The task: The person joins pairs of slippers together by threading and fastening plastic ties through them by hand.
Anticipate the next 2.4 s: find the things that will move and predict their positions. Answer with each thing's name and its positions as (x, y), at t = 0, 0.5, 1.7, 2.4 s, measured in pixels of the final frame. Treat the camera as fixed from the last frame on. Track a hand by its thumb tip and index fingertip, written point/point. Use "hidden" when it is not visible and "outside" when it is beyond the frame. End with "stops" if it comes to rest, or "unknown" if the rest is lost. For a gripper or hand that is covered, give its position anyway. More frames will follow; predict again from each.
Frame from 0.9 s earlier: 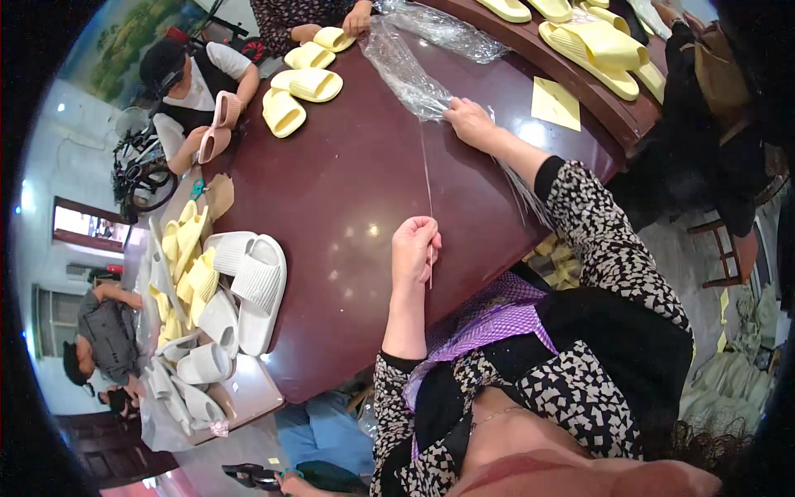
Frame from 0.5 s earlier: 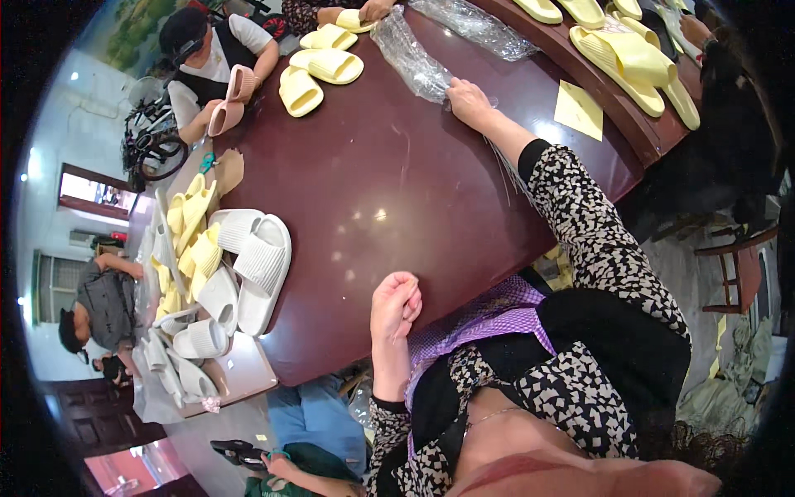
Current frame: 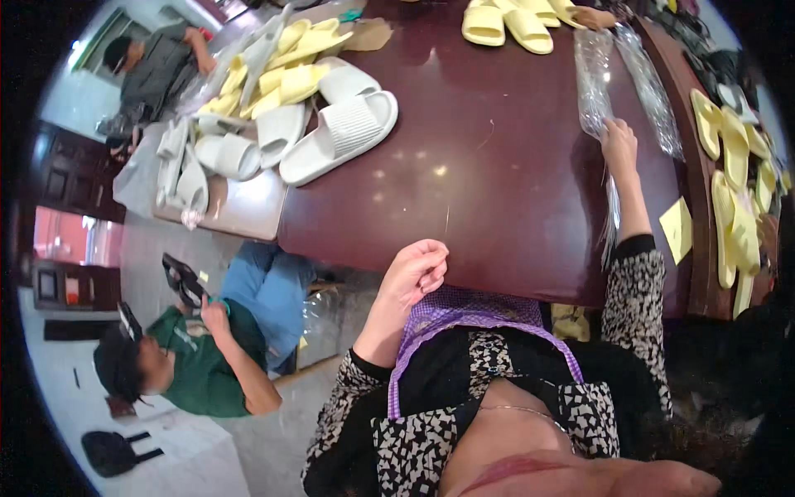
thin clear plastic tie: (448, 205) (473, 221) (475, 166) hidden
left hand: (439, 249)/(443, 251) (457, 242)/(463, 244) (456, 226)/(454, 222) (456, 232)/(450, 213)
right hand: (607, 127)/(605, 119) (492, 215)/(479, 205) (483, 199)/(482, 200) (519, 177)/(517, 177)

